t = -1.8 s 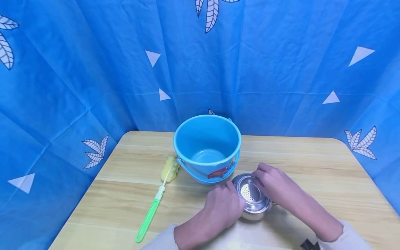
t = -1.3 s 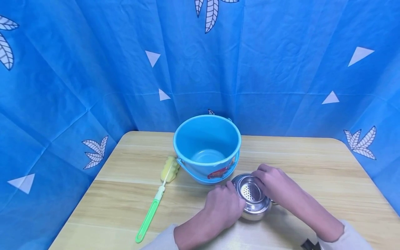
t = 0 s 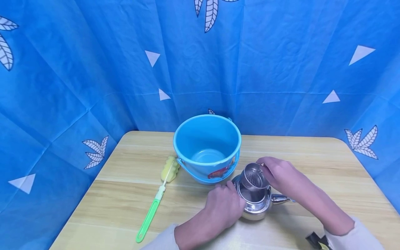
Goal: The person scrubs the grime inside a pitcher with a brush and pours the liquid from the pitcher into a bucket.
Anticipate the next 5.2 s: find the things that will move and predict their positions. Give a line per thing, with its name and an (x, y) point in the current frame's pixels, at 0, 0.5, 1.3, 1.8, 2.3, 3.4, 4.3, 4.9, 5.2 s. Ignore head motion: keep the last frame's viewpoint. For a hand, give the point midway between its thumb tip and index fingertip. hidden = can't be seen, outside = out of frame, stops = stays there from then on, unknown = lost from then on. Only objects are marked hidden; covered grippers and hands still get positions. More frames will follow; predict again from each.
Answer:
small metal tea strainer: (255, 178) (259, 169) (269, 162) (274, 159) (281, 158) (288, 161) stops
right hand: (257, 167) (266, 160) (278, 155) (284, 154) (290, 155) (298, 159) stops

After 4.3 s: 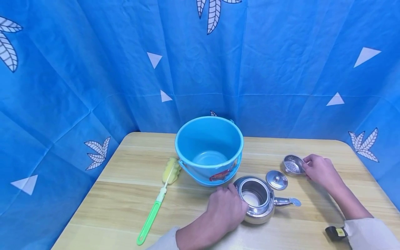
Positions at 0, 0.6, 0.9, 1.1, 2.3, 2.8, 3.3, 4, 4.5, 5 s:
right hand: (302, 164) (302, 163) (302, 163) (303, 163) (303, 162) (296, 164) (289, 168) (275, 179) (268, 182) (265, 187)

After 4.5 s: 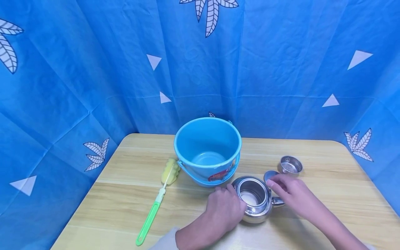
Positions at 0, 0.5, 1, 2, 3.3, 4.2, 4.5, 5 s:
left hand: (229, 204) (229, 203) (230, 204) (233, 193) (202, 201) (172, 194) (166, 195) (161, 194)
right hand: (266, 182) (263, 187) (261, 191) stops

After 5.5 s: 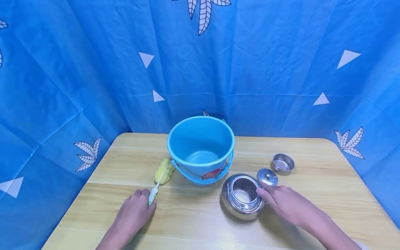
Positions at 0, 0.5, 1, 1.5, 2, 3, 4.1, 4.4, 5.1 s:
yellow sponge brush with green handle: (151, 198) (151, 200) (145, 199) (136, 190) (131, 178) (130, 163) (170, 169) (187, 178) (203, 187)
left hand: (148, 200) (144, 205) (139, 196) (132, 187) (126, 176) (126, 160) (165, 163) (175, 170) (191, 177)

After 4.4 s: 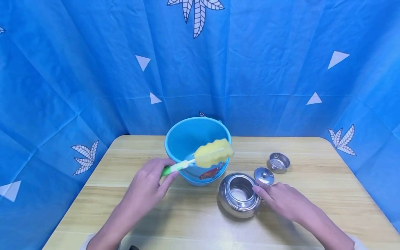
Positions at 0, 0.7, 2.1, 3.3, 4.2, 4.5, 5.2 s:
yellow sponge brush with green handle: (179, 167) (194, 174) (208, 180) (232, 182) (242, 185) (243, 183) (244, 181)
left hand: (173, 170) (188, 176) (200, 179) (224, 178) (230, 178) (229, 176) (228, 172)

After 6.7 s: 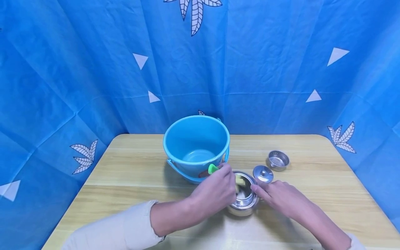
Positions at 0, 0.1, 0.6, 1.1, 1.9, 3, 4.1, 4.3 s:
yellow sponge brush with green handle: (237, 181) (236, 181) (236, 184) (236, 186) (226, 162) (233, 186) (214, 164) (214, 167)
left hand: (219, 178) (218, 179) (216, 177) (216, 178) (224, 174) (231, 177) (231, 182) (231, 184)

